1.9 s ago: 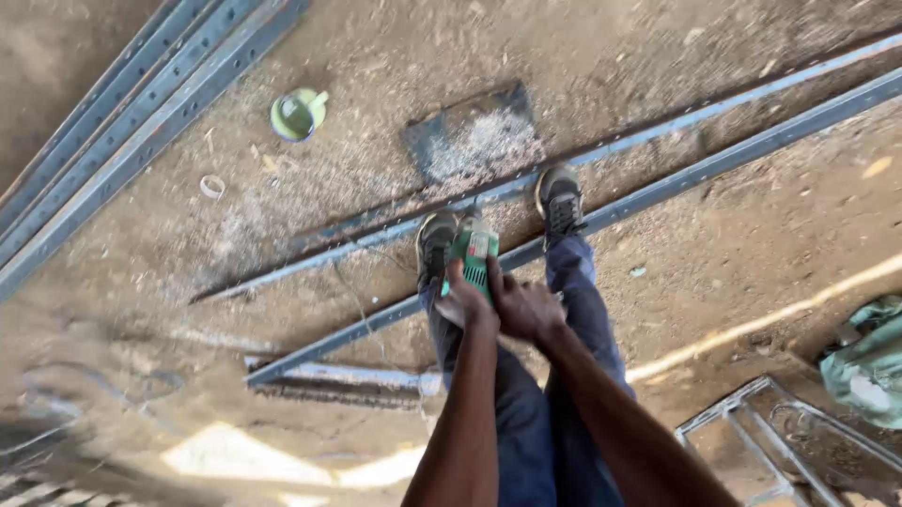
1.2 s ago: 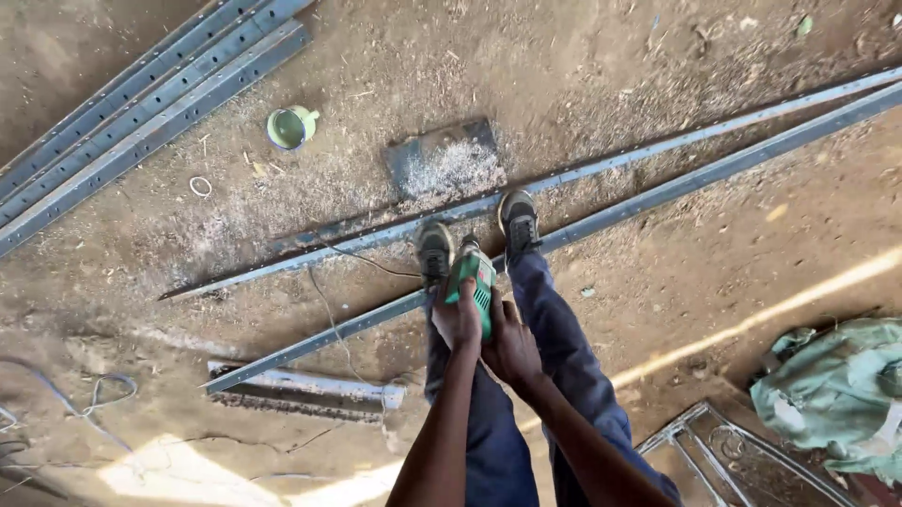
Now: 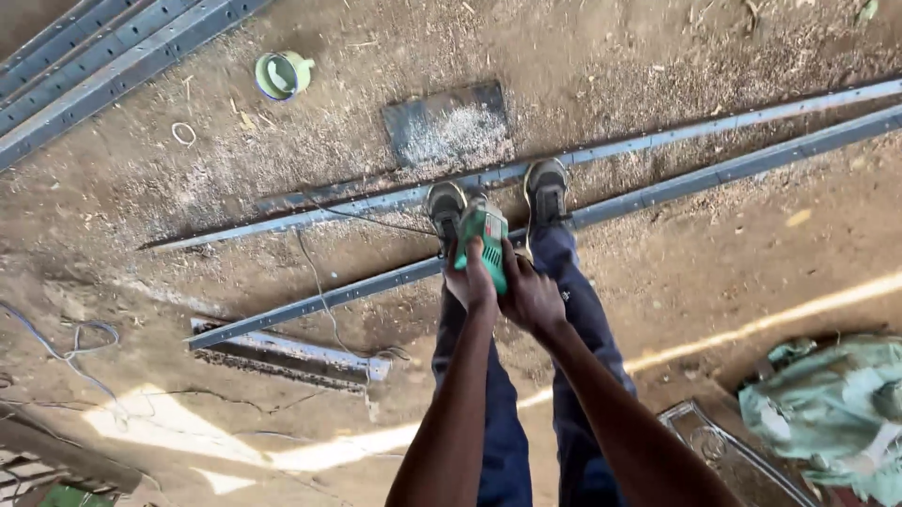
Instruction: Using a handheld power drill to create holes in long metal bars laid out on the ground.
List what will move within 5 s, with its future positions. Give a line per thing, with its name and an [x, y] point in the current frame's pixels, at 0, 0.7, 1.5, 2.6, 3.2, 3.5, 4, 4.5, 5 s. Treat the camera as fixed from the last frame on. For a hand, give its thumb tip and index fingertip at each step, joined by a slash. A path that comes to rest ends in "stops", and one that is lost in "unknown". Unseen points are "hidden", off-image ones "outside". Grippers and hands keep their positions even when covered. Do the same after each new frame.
left hand: [481, 238]/[462, 241] [469, 241]/[457, 267] [472, 241]/[457, 264] [478, 236]/[463, 251] [478, 237]/[456, 252] [474, 235]/[454, 253] [488, 230]/[476, 237] stops

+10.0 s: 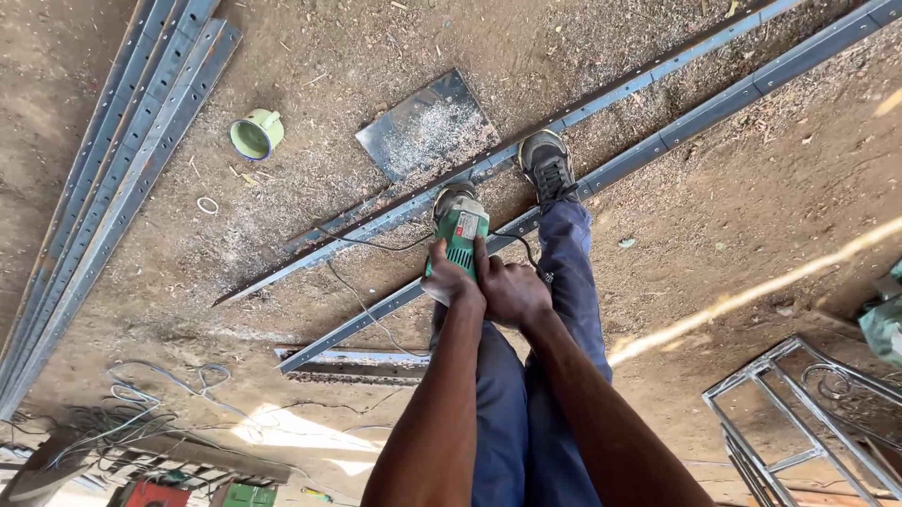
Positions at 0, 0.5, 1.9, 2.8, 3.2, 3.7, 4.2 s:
green power drill: [461, 235] [464, 239] [465, 258] [349, 327] [339, 330] [323, 331] [389, 313]
long steel angle bar with holes: [530, 137] [530, 137] [530, 137] [520, 153] [521, 150] [447, 182] [462, 175]
left hand: [448, 238]/[443, 256] [454, 242]/[447, 260] [454, 260]/[441, 265] [339, 342]/[339, 318] [331, 345]/[346, 322] [308, 352]/[326, 327] [363, 338]/[365, 316]
right hand: [481, 294]/[479, 240] [488, 297]/[483, 240] [498, 317]/[486, 256] [541, 161]/[539, 143] [533, 145]/[536, 148] [440, 182]/[438, 186] [449, 351]/[425, 308]

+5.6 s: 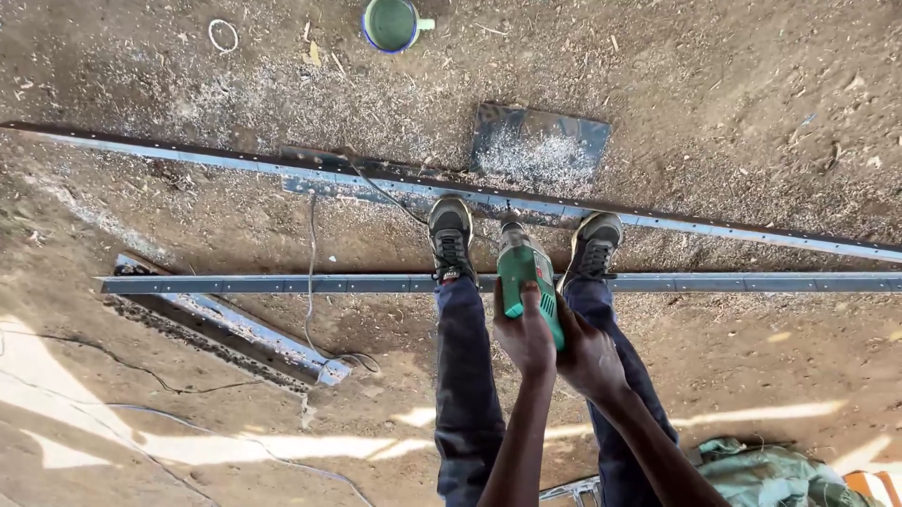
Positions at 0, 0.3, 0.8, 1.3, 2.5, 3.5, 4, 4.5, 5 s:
green power drill: [526, 282] [526, 281] [519, 277] [521, 276] [530, 268] [519, 260] [519, 270] stops
left hand: [531, 283]/[501, 275] [533, 281]/[502, 274] [509, 275]/[489, 269] [483, 276]/[488, 277] [549, 266]/[541, 269] [537, 254]/[530, 251] [534, 271]/[530, 249] [533, 259]/[529, 260] [540, 258]/[530, 254]
right hand: [551, 346]/[553, 295] [553, 347]/[554, 294] [531, 335]/[542, 283] [540, 340]/[544, 296] [547, 341]/[538, 299] [537, 336]/[534, 285] [542, 331]/[541, 297] [547, 319]/[541, 293] [559, 323]/[548, 289]

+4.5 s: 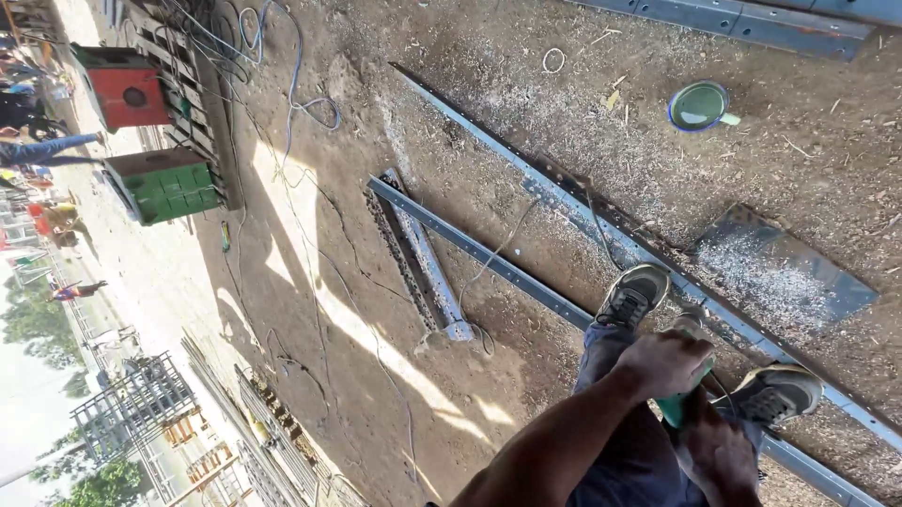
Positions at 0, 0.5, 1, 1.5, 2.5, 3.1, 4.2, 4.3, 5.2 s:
green power drill: [682, 363] [685, 366] [679, 368] [680, 349] [674, 348] [680, 346] [687, 339] stops
left hand: [703, 362]/[698, 360] [709, 365]/[702, 356] [698, 365]/[697, 359] [700, 345]/[702, 339] [625, 321]/[633, 330] [632, 323]/[646, 337] [642, 315]/[646, 321] stops
right hand: [680, 417]/[689, 393] [689, 428]/[697, 395] [664, 403]/[671, 409] [665, 420]/[690, 367] [670, 411]/[685, 374] [668, 409]/[689, 378] [659, 393]/[690, 372] stops

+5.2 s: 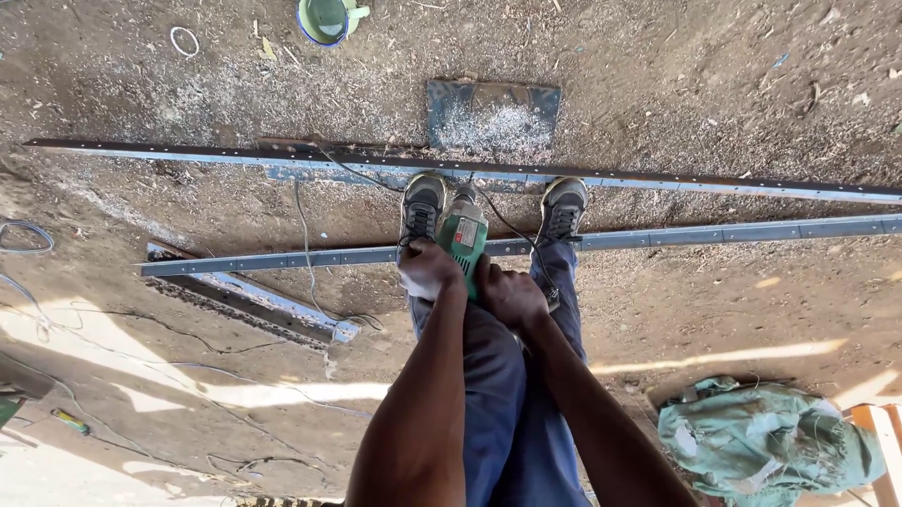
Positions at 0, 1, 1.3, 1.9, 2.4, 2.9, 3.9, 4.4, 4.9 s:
green power drill: [462, 237] [459, 237] [459, 237] [460, 238] [460, 238] [457, 247] [514, 264] stops
left hand: [416, 244]/[428, 245] [412, 247]/[421, 245] [412, 246]/[422, 244] [414, 248]/[424, 245] [411, 249]/[429, 248] [415, 243]/[430, 263] [538, 235]/[524, 230] [519, 233]/[488, 227] [520, 233]/[494, 225]
right hand: [482, 291]/[486, 256] [479, 291]/[484, 255] [479, 291]/[485, 257] [480, 290]/[487, 258] [482, 286]/[488, 267] [481, 303]/[481, 269] [528, 313]/[535, 276] stops

